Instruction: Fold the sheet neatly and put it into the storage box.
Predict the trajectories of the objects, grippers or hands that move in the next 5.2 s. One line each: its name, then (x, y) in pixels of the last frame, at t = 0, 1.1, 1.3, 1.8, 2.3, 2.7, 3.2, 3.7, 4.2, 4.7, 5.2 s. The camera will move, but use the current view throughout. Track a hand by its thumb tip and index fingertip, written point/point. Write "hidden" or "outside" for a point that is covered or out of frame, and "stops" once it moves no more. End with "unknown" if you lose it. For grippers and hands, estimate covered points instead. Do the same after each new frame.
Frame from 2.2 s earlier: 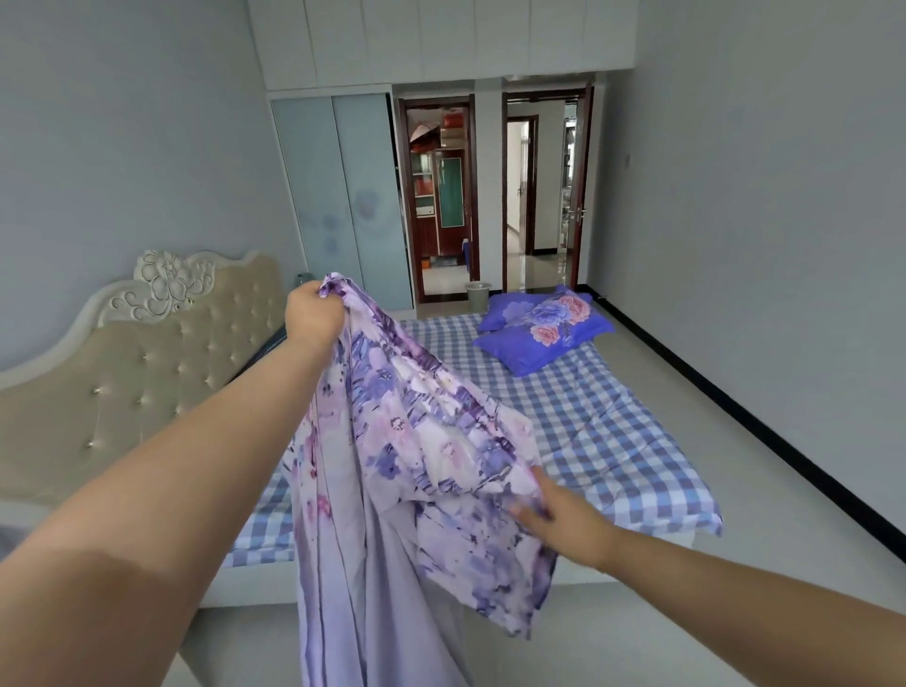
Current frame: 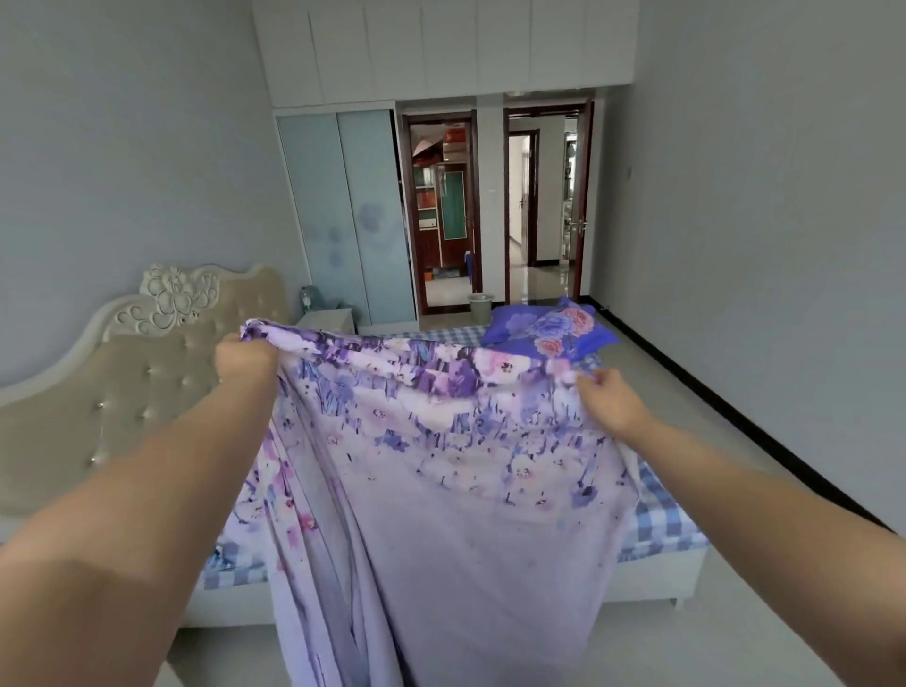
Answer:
pale lilac floral sheet: (446, 510) (437, 464) (445, 468) (454, 502) (453, 481) (498, 483) (516, 494) (510, 493) (514, 502) (520, 501) (459, 495)
left hand: (250, 343)/(249, 340) (243, 279)/(251, 267) (253, 292)/(255, 290) (286, 331)/(275, 338) (451, 282)/(446, 288) (424, 214)/(431, 262) (432, 230)/(469, 287) (466, 293)/(468, 294) (456, 329)/(453, 308) (422, 271)/(430, 303) (391, 231)/(404, 259)
right hand: (570, 376)/(583, 384) (611, 302)/(624, 299) (620, 293)/(636, 292) (560, 327)/(560, 343) (461, 358)/(431, 329) (495, 358)/(434, 333) (449, 317)/(480, 321) (482, 301)/(491, 318) (470, 305)/(479, 322) (477, 374)/(511, 359) (517, 518)/(516, 500)

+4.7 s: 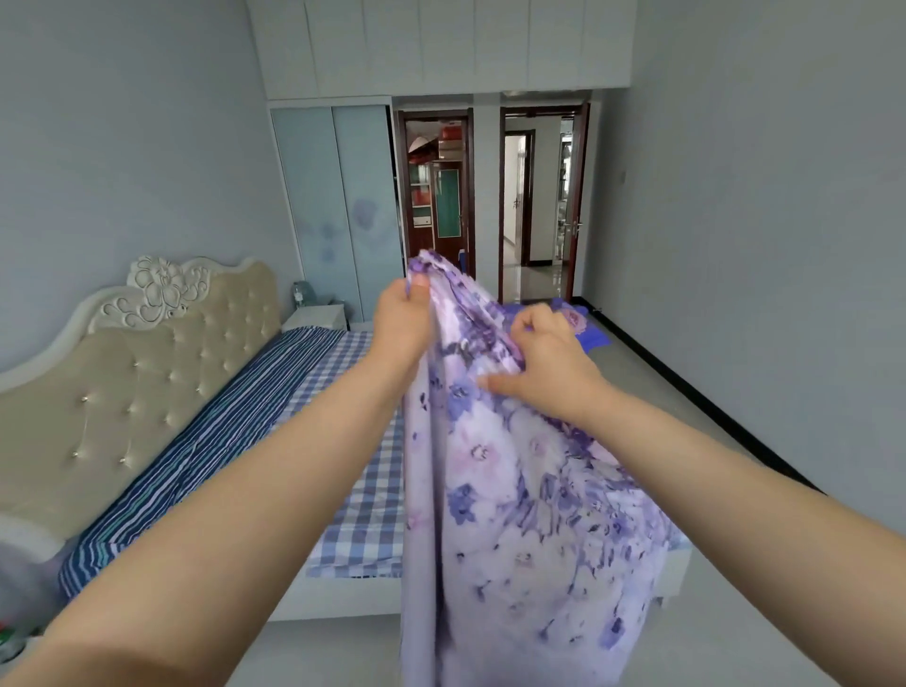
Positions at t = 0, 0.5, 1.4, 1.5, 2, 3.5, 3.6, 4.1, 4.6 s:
pale lilac floral sheet: (517, 503) (455, 496) (463, 478) (466, 476) (464, 474) (430, 440) (433, 415) (426, 250) (445, 225)
left hand: (421, 269)/(429, 301) (390, 228)/(403, 256) (274, 308)/(276, 317) (276, 313)/(276, 320) (257, 336)/(256, 337) (306, 348)/(301, 352) (308, 331)/(298, 337) (296, 132)/(298, 121) (368, 159)/(372, 153)
right hand: (475, 374)/(510, 360) (512, 520)/(511, 502) (633, 376)/(655, 351) (625, 371)/(660, 345) (601, 346)/(607, 356) (523, 356)/(539, 360) (519, 340)/(531, 349) (506, 112)/(497, 113) (490, 149)/(491, 149)

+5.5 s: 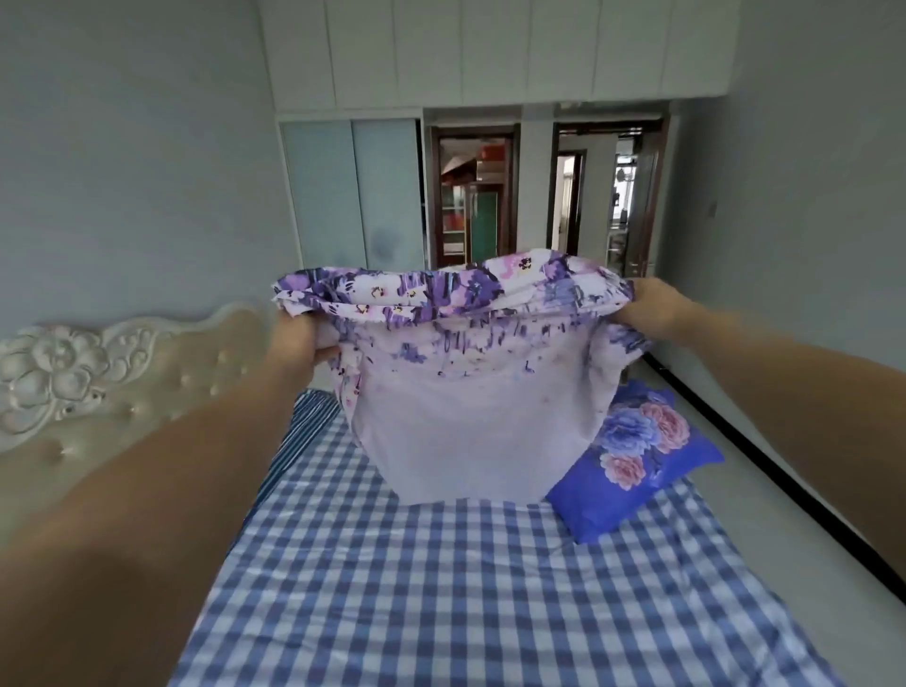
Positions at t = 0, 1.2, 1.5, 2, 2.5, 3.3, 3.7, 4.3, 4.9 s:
pale lilac floral sheet: (467, 382) outside outside (457, 678) (457, 660) outside outside outside (463, 685)
left hand: (332, 308)/(335, 297) outside (262, 684)/outside (333, 575)/(329, 586) (379, 596)/(351, 590) outside outside outside outside
right hand: (600, 314)/(607, 316) outside outside (572, 551)/(573, 551) (514, 579)/(510, 556) outside outside outside outside/(496, 685)

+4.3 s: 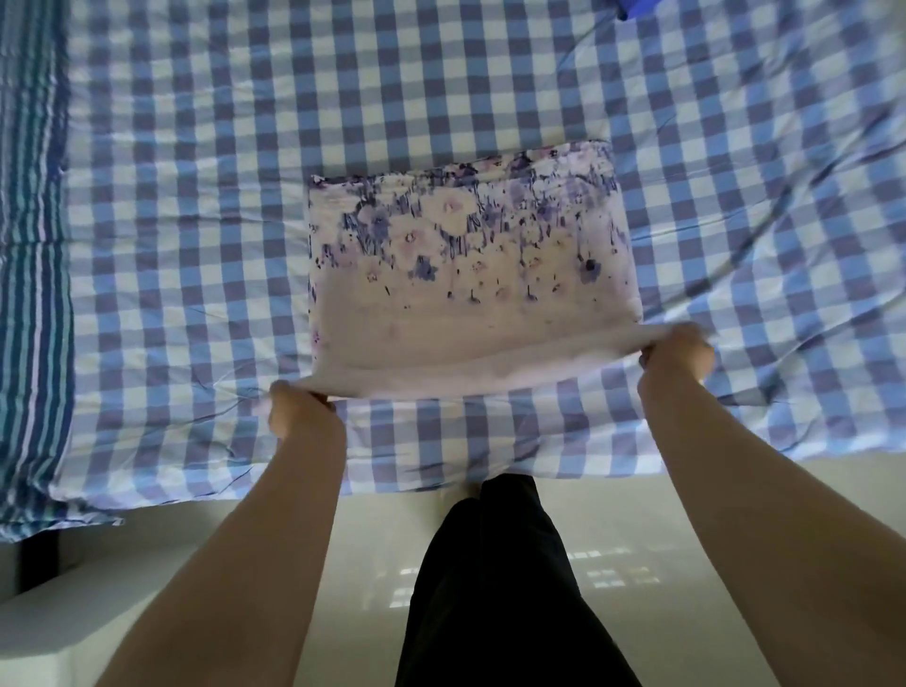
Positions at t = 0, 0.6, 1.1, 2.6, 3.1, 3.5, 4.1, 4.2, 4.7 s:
pale lilac floral sheet: (474, 283) (457, 193) (468, 205) (551, 200) (471, 148) (137, 573) hidden hidden hidden
left hand: (289, 383)/(301, 387) (326, 285)/(336, 303) (334, 278)/(336, 292) (522, 288)/(492, 250) (462, 294)/(390, 239) (350, 469)/(266, 385) outside outside outside
right hand: (675, 321)/(678, 308) (500, 251)/(509, 214) (470, 319)/(455, 269) (596, 240)/(602, 251) (493, 235)/(501, 214) (324, 421)/(294, 413) outside outside outside

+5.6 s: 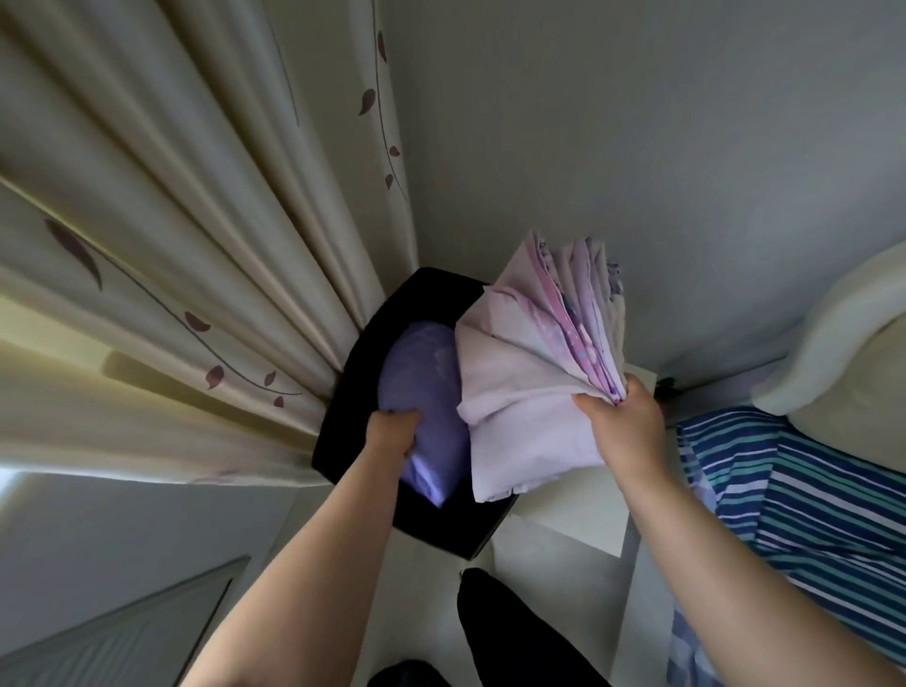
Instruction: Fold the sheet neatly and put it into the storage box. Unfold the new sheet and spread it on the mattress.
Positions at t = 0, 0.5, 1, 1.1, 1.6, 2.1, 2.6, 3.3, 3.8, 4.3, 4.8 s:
pale lilac floral sheet: (538, 368) (550, 361) (534, 363) (531, 374) (458, 414) (414, 302) (414, 302) (414, 302) (414, 302) hidden hidden
blue-violet sheet with rose print: (425, 404) (405, 367) (362, 387) (356, 392) (318, 336) (483, 418) (614, 644) outside hidden outside outside
left hand: (418, 416)/(405, 429) (395, 355)/(371, 351) (292, 319)/(260, 343) (285, 313)/(248, 344) (243, 235)/(204, 267) (453, 299)/(403, 329) outside unknown
right hand: (576, 392)/(592, 390) (600, 373)/(615, 375) (564, 374)/(577, 370) (552, 378)/(567, 371) (500, 455)/(524, 441) (555, 388)/(540, 380) (889, 685)/(781, 598) outside unknown

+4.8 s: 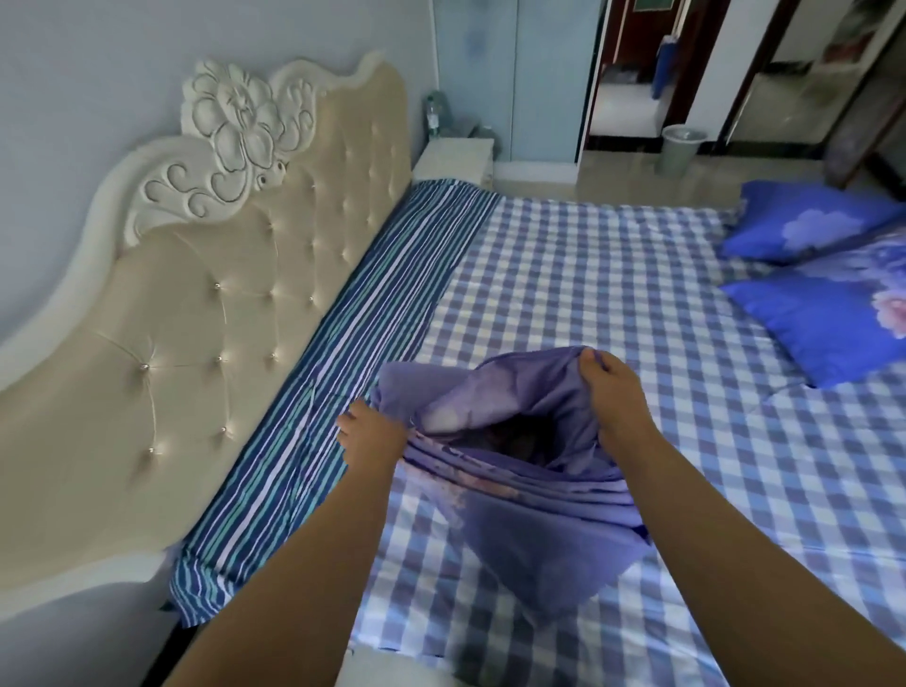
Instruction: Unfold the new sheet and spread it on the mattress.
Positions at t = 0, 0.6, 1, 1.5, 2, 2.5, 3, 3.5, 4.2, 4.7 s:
blue-violet sheet with rose print: (521, 475) (564, 485) (580, 402) (571, 464) (569, 478) (552, 458) (533, 455) (540, 428) (593, 426) (562, 425)
left hand: (393, 422)/(369, 412) (443, 344)/(449, 346) (568, 339)/(552, 347) (592, 368)/(596, 380) (576, 385)/(584, 391) (478, 384)/(491, 377) (440, 423)/(423, 420) (413, 324)/(433, 321) (595, 350)/(585, 338) (536, 296)/(552, 294)
right hand: (583, 349)/(567, 368) (591, 385)/(596, 372) (718, 262)/(743, 254) (597, 365)/(594, 375) (581, 356)/(581, 387) (647, 356)/(629, 378) (682, 335)/(664, 349) (680, 313)/(690, 333) (603, 271)/(600, 262) (598, 391)/(596, 338)

